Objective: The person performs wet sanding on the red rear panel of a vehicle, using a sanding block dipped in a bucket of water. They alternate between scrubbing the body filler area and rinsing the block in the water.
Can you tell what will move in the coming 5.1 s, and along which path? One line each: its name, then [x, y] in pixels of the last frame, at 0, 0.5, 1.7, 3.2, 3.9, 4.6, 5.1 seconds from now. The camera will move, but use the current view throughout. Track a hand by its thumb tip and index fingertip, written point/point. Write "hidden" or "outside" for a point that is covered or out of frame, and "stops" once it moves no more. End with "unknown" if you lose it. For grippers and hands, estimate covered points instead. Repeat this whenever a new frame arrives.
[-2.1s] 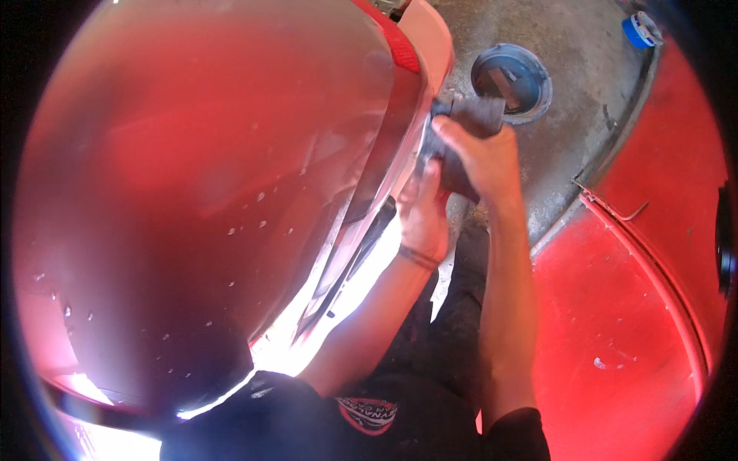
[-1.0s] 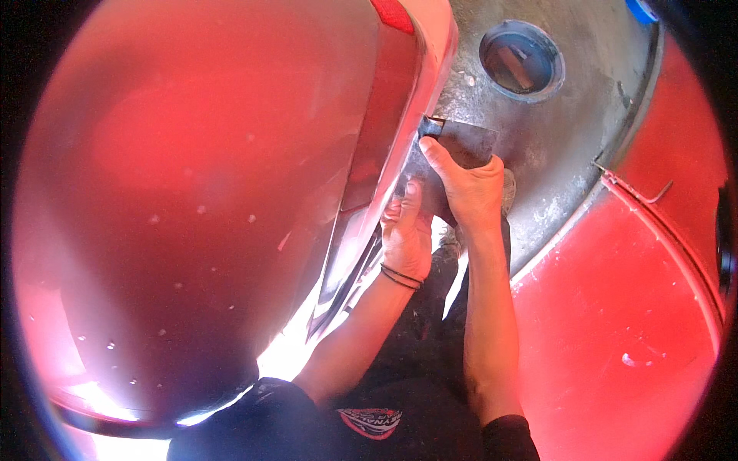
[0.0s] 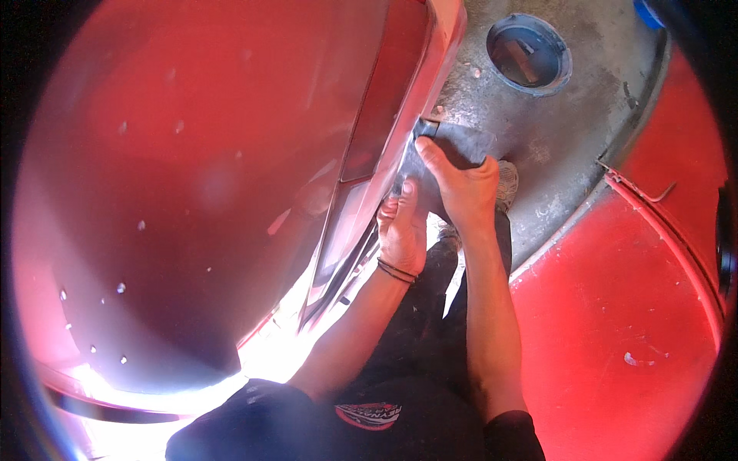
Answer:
worn sandpaper sheet: [416, 158] [451, 67] [453, 58] [427, 166] [445, 77] [468, 148] [532, 109]
flat metal sanding plate: [450, 164] [490, 74] [482, 43] [451, 161] [486, 76] [501, 158] [548, 123]
left hand: [398, 188]/[409, 177] [447, 94]/[458, 85] [457, 87]/[466, 81] [428, 193]/[438, 181] [439, 108]/[448, 102] [456, 182]/[467, 175] [516, 131]/[522, 141]
right hand: [426, 144]/[430, 140] [465, 46]/[467, 47] [448, 41]/[467, 44] [434, 150]/[440, 137] [454, 57]/[460, 55] [493, 153]/[488, 147] [539, 132]/[535, 125]

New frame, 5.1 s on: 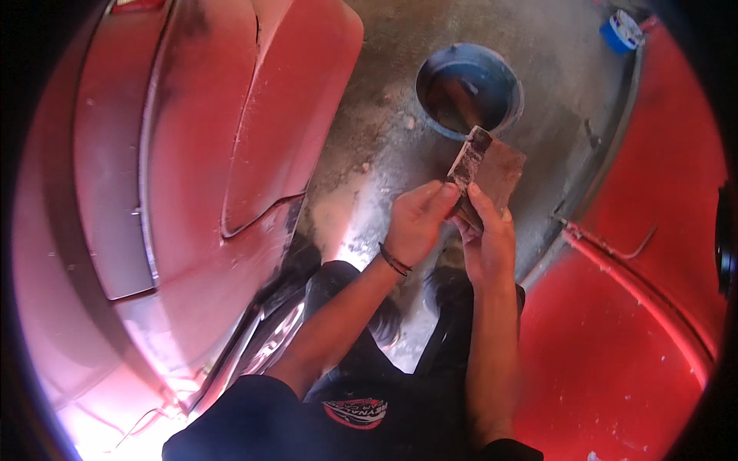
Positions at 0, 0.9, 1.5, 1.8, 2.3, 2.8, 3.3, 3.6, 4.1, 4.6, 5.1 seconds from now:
worn sandpaper sheet: [468, 159] [511, 180] [492, 340] [502, 313] [443, 111] [393, 118] [413, 128] [398, 171] [369, 196] [372, 193] [360, 214]
flat metal sanding plate: [490, 176] [530, 192] [508, 358] [526, 337] [471, 109] [416, 107] [435, 120] [407, 170] [371, 195] [394, 170] [386, 183]
blue water bucket: [468, 92] [472, 103] [461, 175] [461, 182] [451, 184] [449, 189] [457, 183] [452, 191] stops
left hand: [444, 192]/[453, 205] [454, 153]/[456, 147] [432, 224]/[438, 215] [447, 238]/[439, 219] [445, 242]/[435, 223] [444, 242]/[435, 228] [455, 226]/[446, 212] [398, 192]/[392, 166] [368, 197]/[367, 178] [367, 195]/[370, 179] [348, 212]/[360, 208]
right hand: [475, 191]/[472, 181] [518, 203]/[519, 191] [488, 373]/[504, 348] [510, 359]/[521, 321] [454, 124]/[456, 117] [407, 126]/[410, 123] [428, 136]/[431, 131] [413, 190]/[413, 178] [379, 231]/[378, 209] [390, 185]/[403, 135] [367, 217]/[390, 140]

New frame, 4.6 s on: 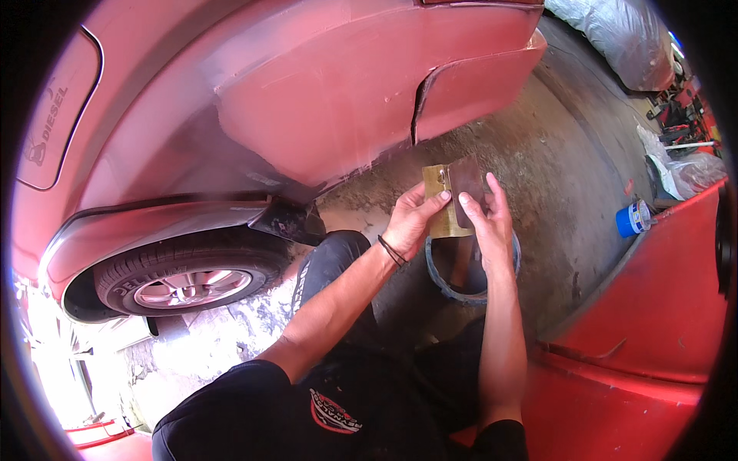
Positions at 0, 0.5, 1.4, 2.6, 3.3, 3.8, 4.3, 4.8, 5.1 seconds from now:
worn sandpaper sheet: [439, 198] [419, 207] [412, 210] [413, 213] [435, 207] [507, 163] [542, 69] [544, 72] [538, 83]
flat metal sanding plate: [466, 194] [453, 199] [464, 209] [444, 206] [456, 202] [522, 184] [563, 83] [565, 79] [560, 92]
left hand: [444, 192]/[450, 183] [411, 199]/[424, 202] [378, 189]/[419, 196] [402, 207]/[417, 195] [428, 206]/[436, 178] [499, 164]/[496, 158] [539, 69]/[547, 89] [541, 66]/[554, 84] [538, 79]/[552, 104]
right hand: [463, 197]/[483, 177] [424, 213]/[472, 174] [459, 215]/[464, 200] [434, 213]/[448, 204] [451, 195]/[463, 182] [520, 143]/[515, 141] [546, 49]/[540, 57] [542, 46]/[539, 58] [543, 55]/[538, 68]

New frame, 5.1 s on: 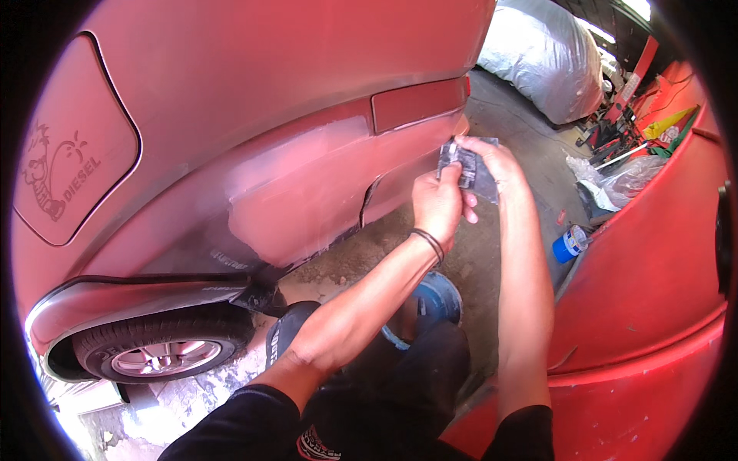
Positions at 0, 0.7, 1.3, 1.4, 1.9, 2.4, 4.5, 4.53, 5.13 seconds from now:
worn sandpaper sheet: [457, 165] [444, 190] [447, 155] [447, 154] [444, 175] [430, 165] [445, 162] [446, 161] [453, 152]
flat metal sanding plate: [475, 168] [456, 212] [466, 170] [466, 170] [464, 197] [451, 183] [466, 180] [467, 179] [476, 164]
left hand: [456, 164]/[468, 182] [436, 185]/[434, 215] [447, 156]/[457, 183] [448, 156]/[458, 183] [441, 178]/[446, 207] [428, 165]/[436, 189] [445, 162]/[452, 188] [445, 164]/[453, 190] [455, 154]/[464, 181]
right hand: [461, 139]/[457, 149] [472, 169]/[455, 170] [464, 148]/[459, 148] [466, 146]/[460, 145] [464, 167]/[457, 166] [452, 156]/[447, 157] [464, 154]/[459, 155] [465, 154]/[461, 156] [468, 141]/[462, 141]

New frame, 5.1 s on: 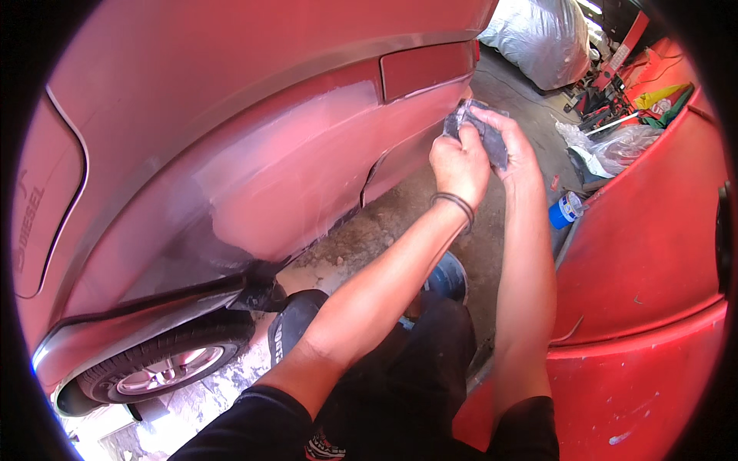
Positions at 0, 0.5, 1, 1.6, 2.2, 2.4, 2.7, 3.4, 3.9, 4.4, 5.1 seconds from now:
worn sandpaper sheet: [461, 121] [456, 125] [442, 137] [404, 165] [429, 191] [396, 228] [371, 271] [357, 254] [368, 243] [356, 251] [355, 259]
flat metal sanding plate: [487, 134] [481, 138] [468, 155] [435, 187] [457, 212] [413, 242] [373, 273] [364, 257] [373, 243] [404, 240] [402, 248]
left hand: [464, 123]/[474, 153] [454, 125]/[470, 159] [446, 136]/[458, 162] [400, 167]/[418, 204] [429, 205]/[436, 241] [388, 243]/[379, 245] [366, 266]/[358, 251] [350, 251]/[364, 244] [354, 250]/[358, 247] [336, 245]/[349, 243] [329, 248]/[351, 246]
right hand: [477, 110]/[469, 109] [470, 113]/[464, 113] [461, 123]/[456, 124] [431, 153]/[429, 145] [448, 173]/[438, 170] [410, 219]/[405, 221] [376, 245]/[375, 261] [360, 275]/[370, 254] [369, 256]/[371, 253] [404, 236]/[398, 234] [401, 242]/[396, 240]

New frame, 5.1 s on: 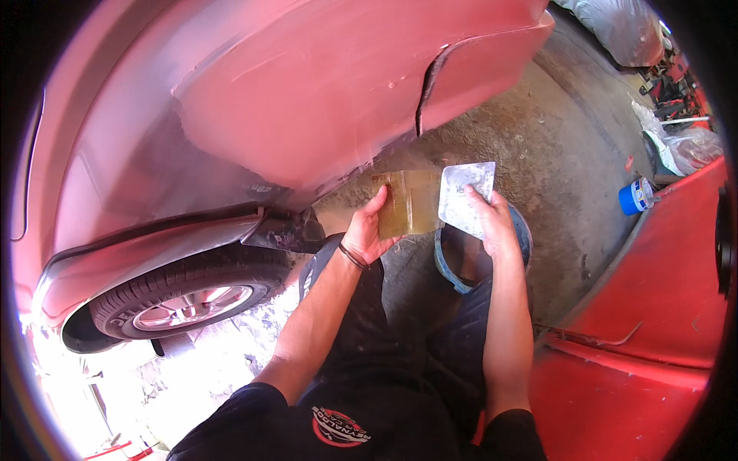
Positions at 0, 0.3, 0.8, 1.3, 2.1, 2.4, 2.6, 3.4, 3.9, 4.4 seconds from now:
worn sandpaper sheet: [409, 203] [402, 209] [402, 213] [403, 215] [402, 199] [446, 204] [447, 202] [533, 151] [561, 77] [558, 76]
flat metal sanding plate: [466, 198] [449, 203] [441, 207] [449, 201] [438, 211] [451, 205] [457, 199] [543, 153] [571, 77] [566, 79]
left hand: [379, 187]/[406, 188] [373, 187]/[407, 190] [403, 214]/[408, 202] [388, 216]/[401, 203] [413, 212]/[406, 183] [431, 218]/[416, 185] [433, 219]/[419, 176] [510, 157]/[512, 180] [546, 57]/[556, 89] [538, 54]/[545, 81]
right hand: [465, 190]/[460, 187] [444, 203]/[445, 193] [433, 204]/[433, 195] [443, 197]/[441, 186] [437, 204]/[432, 193] [459, 188]/[444, 183] [490, 179]/[445, 173] [543, 134]/[527, 131] [557, 48]/[545, 52] [555, 27]/[564, 62]

